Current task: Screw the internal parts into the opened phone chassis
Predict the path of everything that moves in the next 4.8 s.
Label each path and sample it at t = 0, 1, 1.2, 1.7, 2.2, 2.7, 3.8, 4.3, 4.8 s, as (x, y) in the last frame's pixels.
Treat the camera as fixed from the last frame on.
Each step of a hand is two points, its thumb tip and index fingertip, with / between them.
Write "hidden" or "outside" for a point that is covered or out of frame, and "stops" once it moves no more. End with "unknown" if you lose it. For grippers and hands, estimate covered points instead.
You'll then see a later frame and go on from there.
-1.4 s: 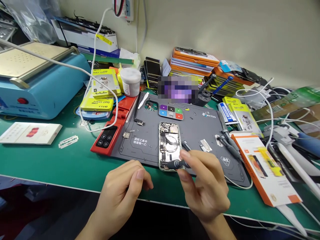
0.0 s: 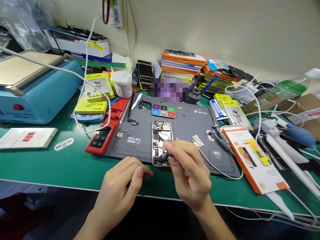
gray precision screwdriver: (164, 157) (184, 150) (227, 142) hidden hidden hidden (205, 148) stops
gray precision screwdriver: (183, 147) (183, 147) (183, 147) (183, 147) (194, 141) (198, 142) (179, 143) stops
gray precision screwdriver: (222, 138) (222, 138) (222, 138) (222, 138) (222, 138) (222, 138) hidden (224, 134) (212, 135)
right hand: (172, 155)/(164, 144) (195, 149)/(214, 129) (229, 135)/(241, 119) (200, 140)/(197, 138) (197, 143)/(197, 136) (194, 145)/(198, 134) (217, 129)/(219, 133) (220, 136)/(218, 131) (212, 138)/(212, 135)

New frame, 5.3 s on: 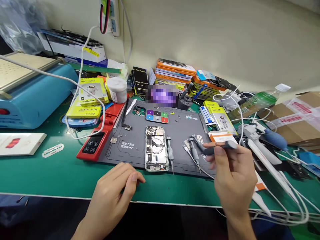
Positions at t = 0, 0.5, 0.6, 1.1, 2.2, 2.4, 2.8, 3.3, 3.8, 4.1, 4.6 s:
gray precision screwdriver: (194, 153) (194, 153) (194, 153) (194, 153) (194, 153) (194, 153) (189, 145) (174, 150) (174, 150) (174, 147) (177, 142)
gray precision screwdriver: (216, 149) (164, 160) (163, 159) (162, 157) (162, 161) (213, 147) (203, 149) (192, 152) stops
right hand: (212, 147)/(212, 146) (163, 162)/(170, 145) (161, 162)/(168, 145) (161, 159)/(167, 143) (170, 159)/(176, 143) (216, 139)/(230, 127) (185, 144)/(188, 144) (193, 143)/(198, 150) (182, 146)/(182, 150) (169, 145)/(173, 152) (174, 141)/(176, 145)

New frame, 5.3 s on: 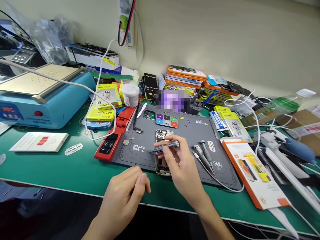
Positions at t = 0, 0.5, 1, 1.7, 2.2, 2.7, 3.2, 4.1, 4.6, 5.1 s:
gray precision screwdriver: (165, 147) (181, 158) (178, 160) (175, 160) (175, 161) (175, 160) (176, 160) (176, 161) (199, 157) (182, 162)
left hand: (143, 173)/(146, 192) (155, 176)/(158, 166) (156, 171)/(166, 169) (153, 171)/(164, 171) (153, 170)/(164, 171) (155, 171)/(162, 170) (156, 172)/(163, 167) (159, 177)/(164, 170) (146, 163)/(154, 177) (149, 165)/(155, 181)
right hand: (166, 145)/(165, 138) (180, 155)/(187, 140) (180, 158)/(185, 141) (177, 158)/(182, 142) (175, 159)/(180, 145) (174, 158)/(179, 146) (176, 157)/(181, 144) (176, 158)/(180, 144) (194, 154)/(212, 142) (174, 164)/(186, 147)

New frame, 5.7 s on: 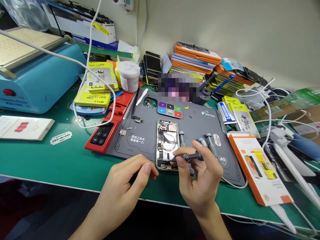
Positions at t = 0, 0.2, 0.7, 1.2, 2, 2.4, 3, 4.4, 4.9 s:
gray precision screwdriver: (187, 157) (183, 158) (182, 157) (182, 159) (182, 159) (179, 149) (191, 152) (184, 154) (182, 156)
left hand: (150, 161)/(156, 179) (151, 162)/(156, 180) (150, 163)/(155, 179) (151, 163)/(156, 180) (151, 162)/(156, 180) (139, 157)/(134, 185) (152, 161)/(152, 153) (154, 165)/(164, 161) (157, 170)/(164, 164)
right hand: (177, 158)/(196, 143) (180, 160)/(195, 144) (188, 157)/(194, 142) (187, 159)/(190, 145) (182, 161)/(192, 146) (184, 153)/(192, 141) (201, 151)/(204, 134) (188, 156)/(193, 139) (188, 155)/(192, 138)

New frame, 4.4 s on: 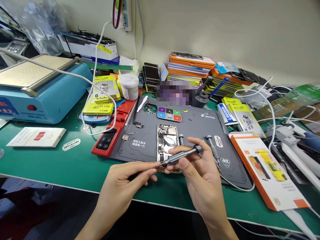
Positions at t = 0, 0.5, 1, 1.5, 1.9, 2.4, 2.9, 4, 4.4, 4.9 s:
gray precision screwdriver: (180, 155) (178, 157) (178, 153) (170, 152) (166, 153) (167, 154) (165, 157) (222, 156) (218, 157) (220, 158)
small silver metal phone part: (126, 137) (126, 137) (126, 137) (126, 137) (126, 137) (126, 137) hidden (123, 139) (160, 156) (162, 158)
left hand: (154, 167)/(162, 162) (157, 172)/(162, 166) (135, 159)/(138, 168) (134, 165)/(134, 179) (135, 165)/(134, 179) (139, 161)/(143, 172) (124, 139)/(128, 133) (123, 139)/(124, 136) (157, 155)/(158, 152) (162, 157)/(161, 156)
right hand: (184, 156)/(188, 141) (184, 156)/(187, 140) (174, 155)/(187, 139) (167, 157)/(173, 139) (167, 159)/(174, 141) (173, 156)/(174, 142) (172, 157)/(169, 145) (218, 155)/(241, 139) (213, 156)/(236, 141) (217, 157)/(238, 142)

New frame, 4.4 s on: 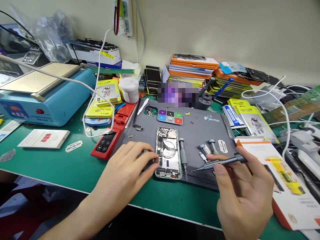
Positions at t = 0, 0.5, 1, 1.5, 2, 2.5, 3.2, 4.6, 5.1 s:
gray precision screwdriver: (218, 164) (220, 165) (225, 167) (222, 170) (224, 169) (176, 162) (171, 171) (171, 172) (229, 168)
left hand: (153, 160)/(155, 157) (159, 162)/(159, 161) (153, 164)/(161, 157) (147, 170)/(162, 163) (148, 168)/(159, 163) (147, 169)/(159, 164) (142, 166)/(159, 162) (149, 167)/(159, 162) (149, 168)/(159, 162)
right hand: (213, 163)/(238, 147) (217, 163)/(241, 148) (224, 163)/(244, 147) (223, 161)/(236, 145) (224, 159)/(227, 141) (175, 159)/(166, 155) (174, 163)/(163, 158) (178, 163)/(168, 155) (214, 164)/(237, 149)

